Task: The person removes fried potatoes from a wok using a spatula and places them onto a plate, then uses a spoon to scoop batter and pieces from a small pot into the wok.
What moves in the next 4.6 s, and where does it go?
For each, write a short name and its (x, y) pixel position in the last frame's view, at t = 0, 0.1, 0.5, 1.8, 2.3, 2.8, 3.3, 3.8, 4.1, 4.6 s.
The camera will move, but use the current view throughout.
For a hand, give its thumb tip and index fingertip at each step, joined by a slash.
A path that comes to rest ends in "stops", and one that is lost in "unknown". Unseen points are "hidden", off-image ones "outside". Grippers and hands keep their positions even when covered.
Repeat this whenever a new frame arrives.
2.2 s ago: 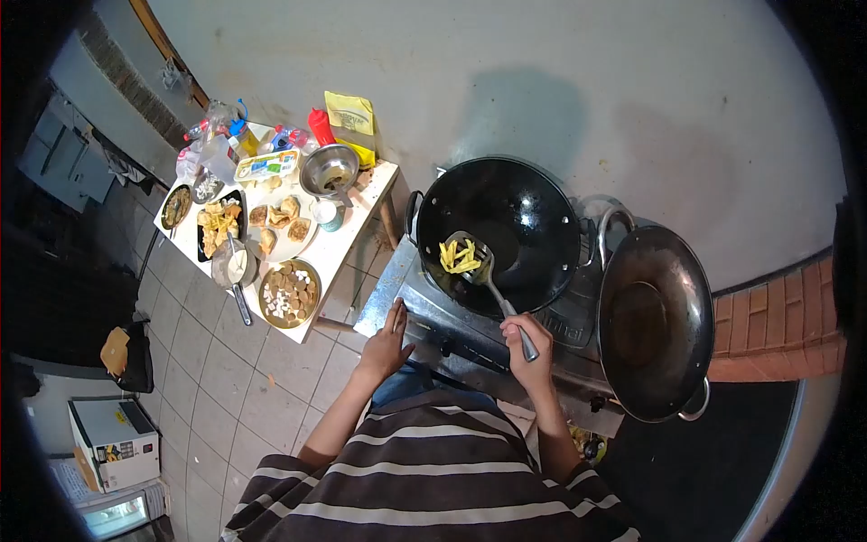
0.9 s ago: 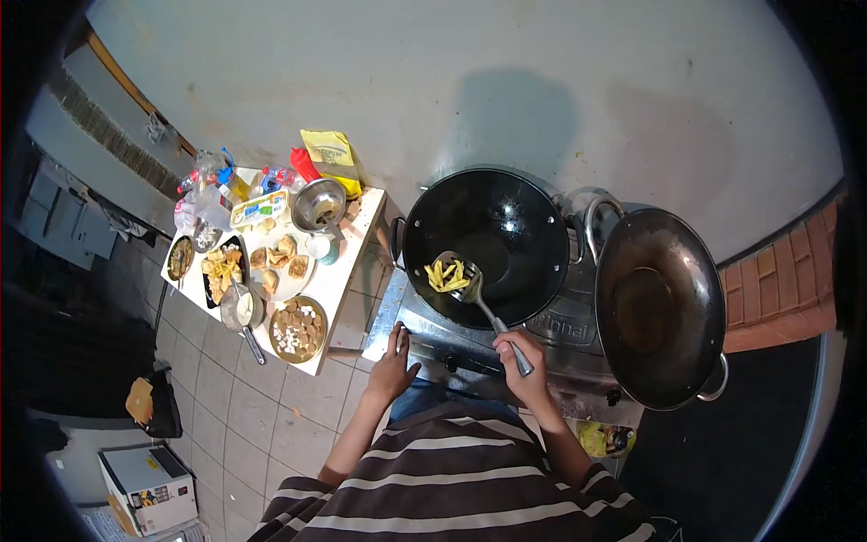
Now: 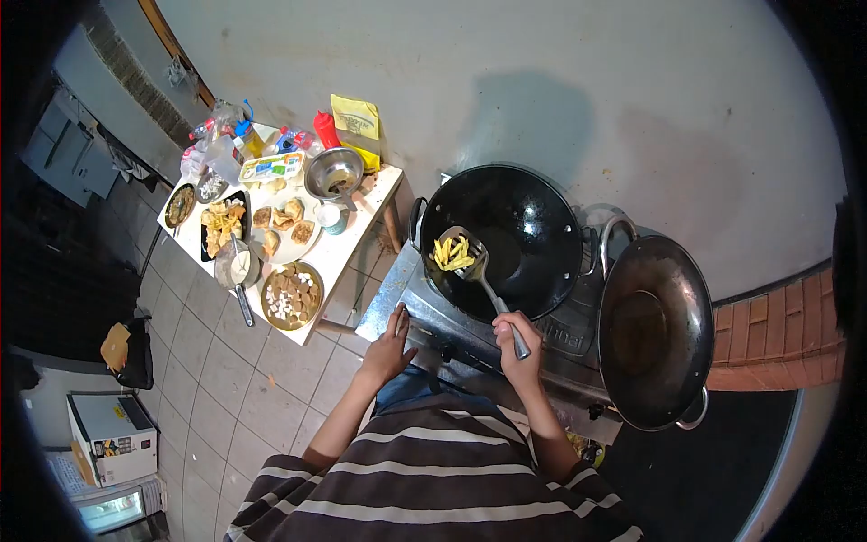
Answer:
slotted metal spatula: (488, 287) (488, 290) (490, 294) (503, 308) (499, 304) (492, 295) (487, 290) (485, 293) (492, 291) (486, 283)
bunch of fried potato strips: (452, 253) (452, 257) (452, 257) (459, 271) (458, 267) (454, 263) (452, 258) (455, 260) (458, 264) (455, 257)
right hand: (502, 319)/(496, 322) (503, 322)/(498, 326) (507, 324)/(498, 327) (515, 340)/(510, 340) (509, 336)/(505, 336) (502, 320)/(499, 320) (496, 312)/(492, 313) (485, 328)/(486, 323) (506, 311)/(498, 318) (498, 305)/(492, 310)

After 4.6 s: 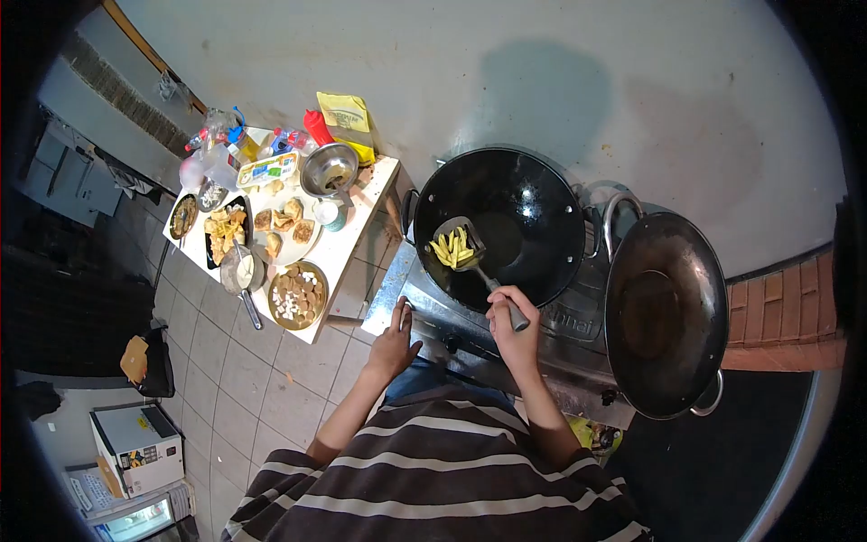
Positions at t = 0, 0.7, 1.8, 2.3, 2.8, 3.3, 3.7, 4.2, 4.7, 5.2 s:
slotted metal spatula: (482, 274) (486, 270) (355, 224) (247, 210) (220, 218) (219, 201) (272, 210) (516, 268) (555, 305) (553, 315)
bunch of fried potato strips: (452, 247) (454, 247) (358, 209) (251, 210) (227, 219) stops
left hand: (420, 344)/(405, 305) (421, 343)/(405, 305) (305, 334)/(310, 335) (235, 341)/(239, 346) (226, 349)/(230, 355) (233, 336)/(237, 343) (266, 330)/(269, 335) (366, 351)/(366, 357) (399, 369)/(399, 373) (408, 373)/(408, 378)
right hand: (496, 296)/(490, 301) (522, 279)/(511, 286) (398, 220)/(393, 236) (251, 201)/(252, 207) (220, 230)/(220, 229) (221, 212)/(222, 213) (297, 240)/(297, 244) (530, 306)/(522, 308) (546, 359)/(546, 357) (552, 371)/(549, 371)

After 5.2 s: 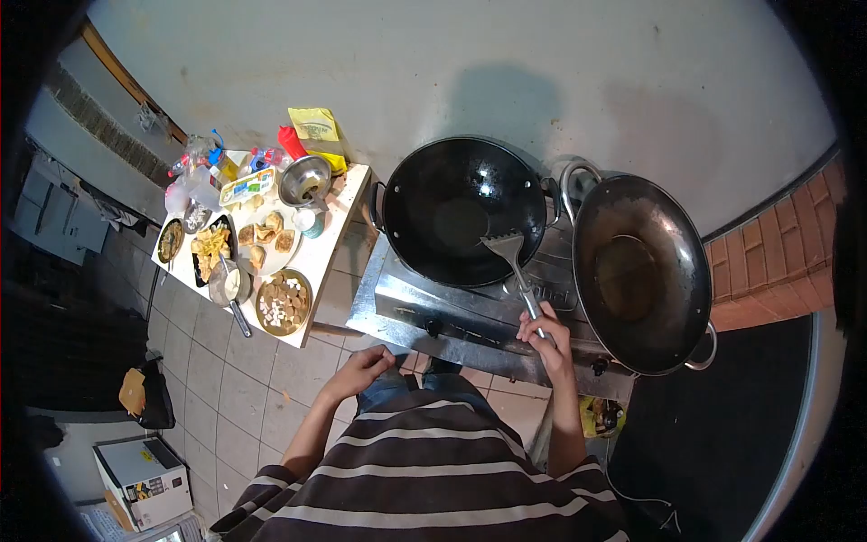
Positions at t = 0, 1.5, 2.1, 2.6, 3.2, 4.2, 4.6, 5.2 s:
slotted metal spatula: (520, 278) (535, 293) (531, 286) (530, 284) (511, 268) stops
small steel pot of batter: (229, 283) (229, 283) (229, 283) (229, 283) (229, 283) (230, 284) (218, 280) (271, 264)
metal spoon: (225, 268) (225, 268) (225, 268) (225, 268) (225, 268) (225, 268) (225, 268) (294, 247)
left hand: (391, 356)/(392, 362) (412, 360)/(411, 365) (412, 358)/(413, 364) (407, 356)/(408, 362) (407, 360)/(404, 366) (249, 309)/(249, 314) (234, 308)/(235, 311) (278, 329)/(277, 326)
right hand: (529, 335)/(526, 335) (549, 343)/(552, 325) (549, 320)/(556, 309) (549, 316)/(560, 301) (545, 331)/(578, 302) (341, 317)/(335, 303) (306, 314)/(298, 302) (316, 228)/(327, 235)

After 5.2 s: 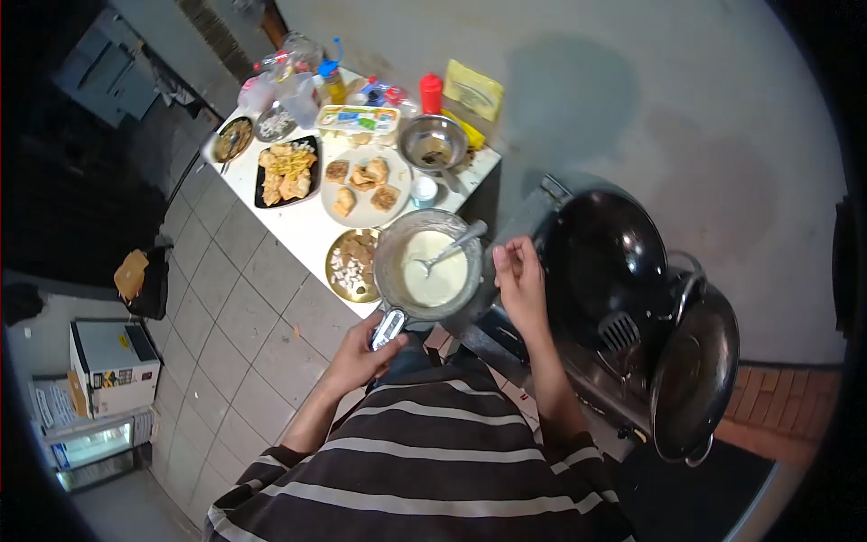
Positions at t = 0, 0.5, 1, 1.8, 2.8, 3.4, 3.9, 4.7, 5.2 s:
small steel pot of batter: (428, 264) (606, 334) (631, 337) (627, 346) (619, 344) (618, 338) (619, 342) (614, 340) (612, 330)
metal spoon: (452, 248) (582, 331) (618, 336) (612, 339) (626, 332) (644, 341) (621, 327) (605, 320) (599, 352)
batter-coated potato strip: hidden hidden hidden hidden hidden hidden hidden (560, 320) (547, 345)
left hand: (406, 338)/(400, 329) (516, 389)/(504, 379) (543, 384)/(527, 378) (545, 390)/(526, 378) (541, 386)/(520, 378) (538, 386)/(522, 374) (540, 389)/(523, 378) (535, 388)/(520, 376) (532, 379)/(522, 373)
right hand: (496, 245)/(502, 255) (613, 320)/(622, 327) (633, 359)/(636, 351) (642, 342)/(630, 341) (659, 335)/(651, 338) (664, 354)/(662, 352) (646, 329)/(646, 330) (647, 316)/(635, 319) (633, 359)/(626, 357)

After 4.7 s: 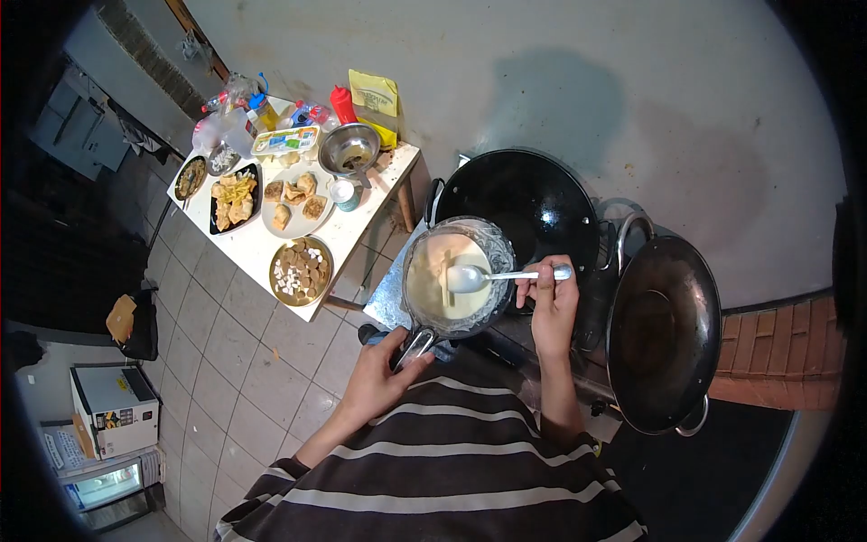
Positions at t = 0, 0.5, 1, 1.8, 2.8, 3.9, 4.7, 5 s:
small steel pot of batter: (458, 276) (449, 263) (453, 267) (453, 269) (425, 263) (459, 265) (455, 272) (456, 272)
metal spoon: (504, 275) (486, 305) (478, 308) (489, 305) (545, 235) (506, 270) (493, 282) (495, 284)
batter-coated potato strip: (446, 280) (433, 308) (429, 305) (428, 308) (510, 237) hidden hidden hidden
left hand: (427, 355)/(413, 344) (421, 345)/(411, 340) (426, 348)/(415, 341) (429, 350)/(416, 348) (410, 335)/(401, 338) (433, 344)/(422, 343) stops
right hand: (546, 260)/(537, 267) (526, 307)/(521, 308) (516, 317)/(511, 317) (540, 295)/(527, 301) (569, 222)/(563, 228) (543, 265)/(536, 271) (528, 267)/(520, 276) (527, 270)/(523, 275)

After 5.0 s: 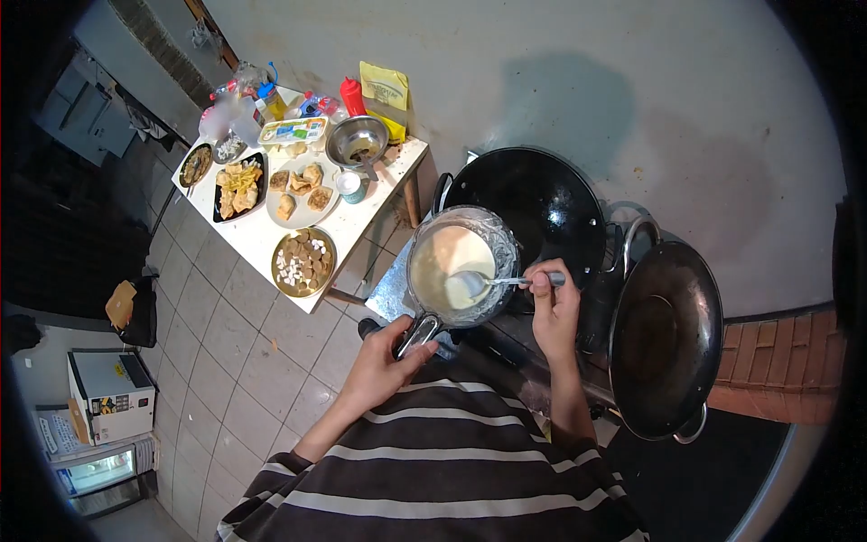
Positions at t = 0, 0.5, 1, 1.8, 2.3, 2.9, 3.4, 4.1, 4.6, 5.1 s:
small steel pot of batter: (462, 267) (460, 264) (455, 261) (475, 293) (469, 295) (442, 286) (439, 263) (433, 261) (433, 253) (421, 259)
metal spoon: (501, 280) (492, 294) (486, 314) (511, 350) (498, 335) (477, 319) (571, 249) (573, 222) (566, 245) (456, 272)
batter-coated potato strip: hidden (445, 300) (443, 305) (453, 337) (444, 333) (420, 305) (524, 235) (518, 225) stops
left hand: (435, 344)/(420, 343) (431, 341)/(418, 341) (424, 346)/(416, 345) (435, 365)/(426, 368) (423, 360)/(414, 366) (392, 351)/(383, 354) (403, 329)/(399, 335) (401, 329)/(394, 337) (391, 315)/(382, 318) (382, 325)/(369, 332)
right hand: (535, 268)/(530, 273) (528, 286)/(521, 290) (522, 330)/(522, 325) (553, 363)/(544, 360) (553, 329)/(537, 335) (538, 315)/(525, 318) (613, 250)/(599, 248) (596, 217)/(587, 222) (626, 254)/(610, 252) (489, 272)/(484, 274)

